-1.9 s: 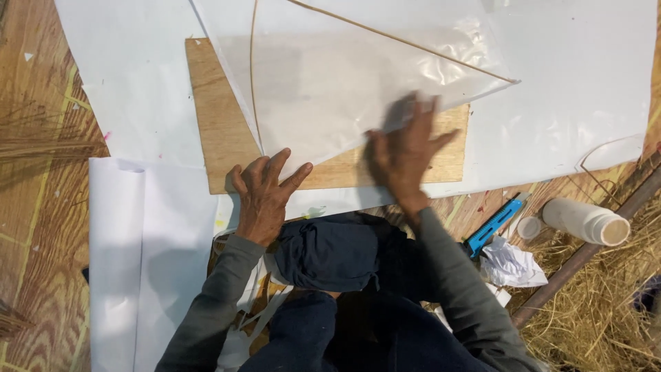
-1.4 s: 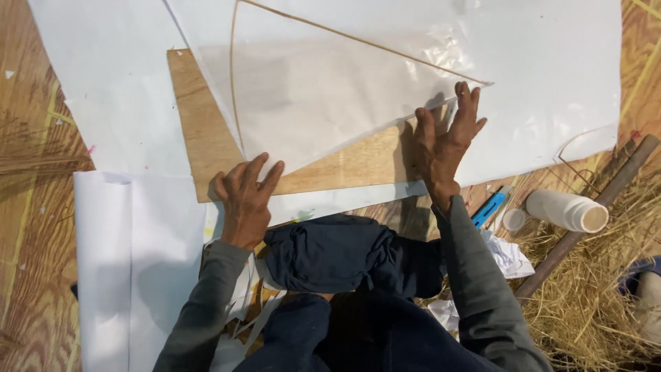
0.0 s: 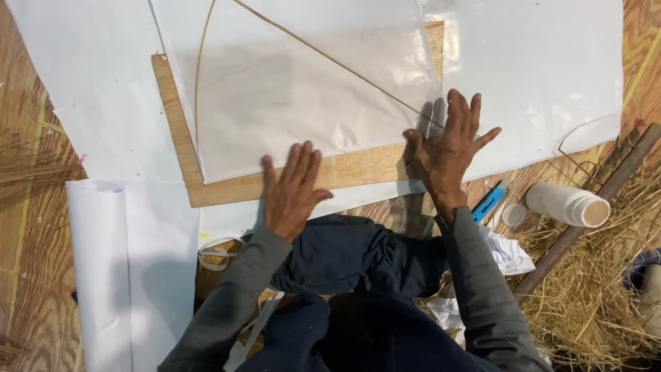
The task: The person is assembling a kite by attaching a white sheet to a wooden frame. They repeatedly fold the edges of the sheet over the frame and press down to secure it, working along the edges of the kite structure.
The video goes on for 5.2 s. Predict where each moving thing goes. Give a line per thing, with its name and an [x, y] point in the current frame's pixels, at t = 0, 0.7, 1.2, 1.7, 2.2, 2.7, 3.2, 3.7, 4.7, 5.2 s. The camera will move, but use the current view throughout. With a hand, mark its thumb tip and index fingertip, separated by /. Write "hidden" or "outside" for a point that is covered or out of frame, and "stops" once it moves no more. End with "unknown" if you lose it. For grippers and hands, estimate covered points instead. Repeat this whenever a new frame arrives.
translucent white kite with wooden frame: [299, 67] [303, 66] [301, 63] [281, 63] [280, 70] [282, 71] [292, 71] [296, 69] [291, 71] [291, 71]
left hand: [335, 194]/[319, 151] [264, 201]/[241, 166] [257, 199]/[231, 165] [241, 197]/[210, 163] [340, 204]/[330, 162] [339, 206]/[325, 165] [383, 203]/[382, 160] [409, 166]/[411, 148] [402, 168]/[421, 160] [377, 172]/[422, 160]
right hand: [406, 127]/[449, 92] [310, 150]/[331, 117] [374, 134]/[420, 110] [328, 164]/[346, 129] [331, 158]/[356, 128] [405, 154]/[446, 134] [412, 160]/[464, 138] [426, 164]/[451, 142] [519, 184]/[553, 170] [562, 216]/[582, 217]

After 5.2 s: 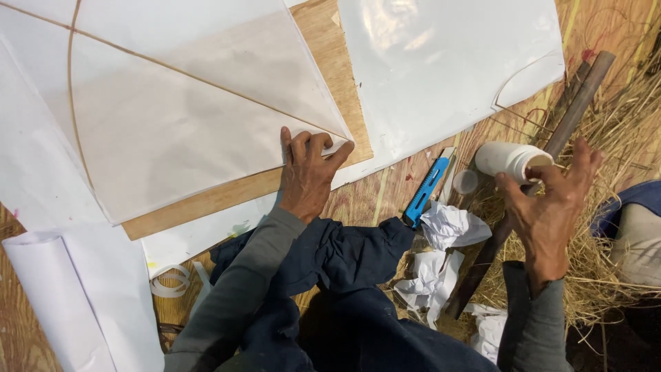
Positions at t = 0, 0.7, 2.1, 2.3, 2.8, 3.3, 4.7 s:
left hand: [307, 166]/[347, 145] [328, 159]/[343, 145] [336, 150]/[339, 132] [338, 153]/[341, 134] [338, 152]/[341, 134] [334, 154]/[340, 134] [325, 128]/[333, 132]
right hand: [502, 176]/[526, 173] [452, 172]/[463, 163] [359, 161]/[355, 155] [375, 151]/[363, 147] [376, 151]/[355, 148] [369, 155]/[361, 150] [495, 179]/[526, 164]

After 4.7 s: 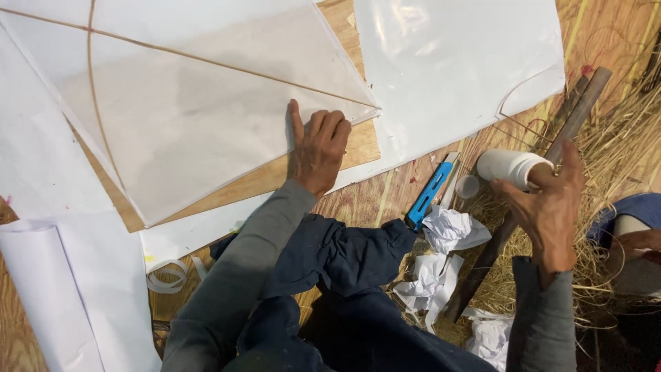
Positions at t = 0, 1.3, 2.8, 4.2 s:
translucent white kite with wooden frame: [196, 74] [184, 71] stops
left hand: [335, 127]/[343, 131] [280, 155]/[276, 152] [279, 153]/[276, 154] [287, 152]/[285, 148]
right hand: [497, 184]/[526, 171] [366, 144]/[364, 119] [312, 163]/[311, 138] [350, 146]/[356, 119]

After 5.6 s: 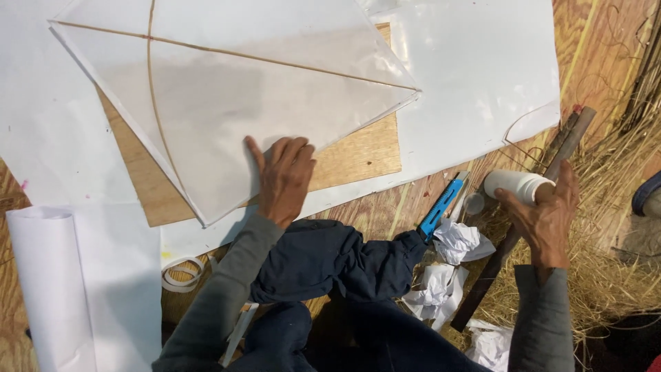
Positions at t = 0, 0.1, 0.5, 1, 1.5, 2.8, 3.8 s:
left hand: [311, 161]/[312, 151] [297, 168]/[295, 156] [287, 179]/[283, 177] [285, 177]/[282, 176] [288, 176]/[284, 175] [288, 174]/[284, 166] [288, 178]/[282, 174]
right hand: [500, 192]/[527, 196] [503, 192]/[529, 196] [521, 187]/[543, 191] [365, 144]/[361, 122] [368, 142]/[371, 119] [349, 157]/[351, 121] [297, 188]/[294, 164]

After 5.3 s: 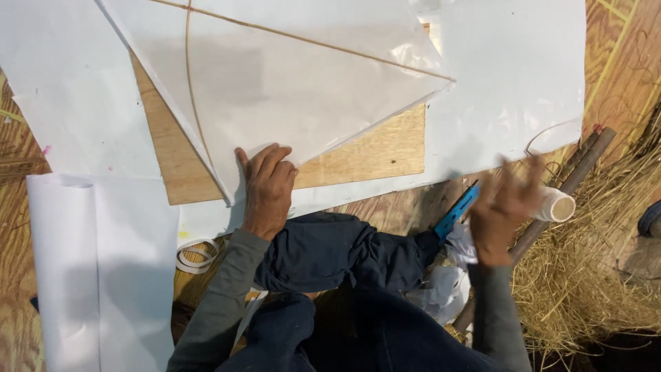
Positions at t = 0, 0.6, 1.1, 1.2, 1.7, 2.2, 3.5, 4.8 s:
translucent white kite with wooden frame: [281, 54] [300, 42] [298, 47] [299, 46] [299, 45] [300, 44] [302, 46] [301, 50]
left hand: [295, 173]/[294, 171] [311, 157]/[312, 147] [289, 176]/[285, 145] [290, 176]/[286, 144] [295, 177]/[288, 145] [288, 169]/[289, 144] [288, 168]/[290, 144] [296, 200]/[284, 168]
right hand: [492, 172]/[502, 157] [521, 197]/[539, 216] [539, 208]/[569, 207] [532, 197]/[542, 199] [355, 153]/[347, 133] [358, 148]/[358, 128] [311, 196]/[310, 181] [549, 205]/[572, 205]

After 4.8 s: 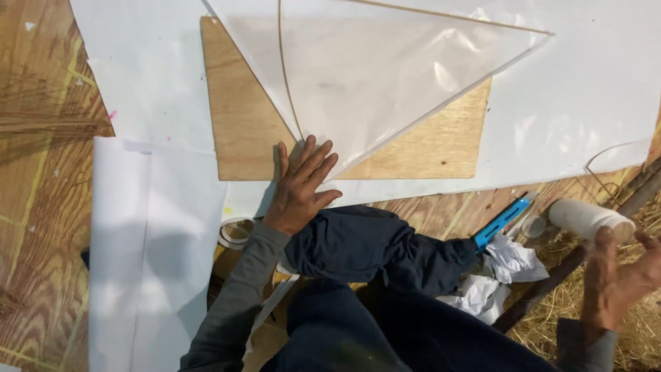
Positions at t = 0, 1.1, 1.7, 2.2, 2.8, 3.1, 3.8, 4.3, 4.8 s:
translucent white kite with wooden frame: [370, 39] [371, 54] stops
left hand: [340, 190]/[336, 157] [317, 142]/[315, 118] [321, 135]/[322, 107] stops
right hand: [608, 228]/[637, 231] [601, 212]/[623, 216] [391, 147]/[398, 107] [341, 183]/[339, 149] [325, 185]/[321, 159] [359, 159]/[361, 145] [328, 186]/[325, 152] [354, 166]/[355, 134] [367, 156]/[370, 126]

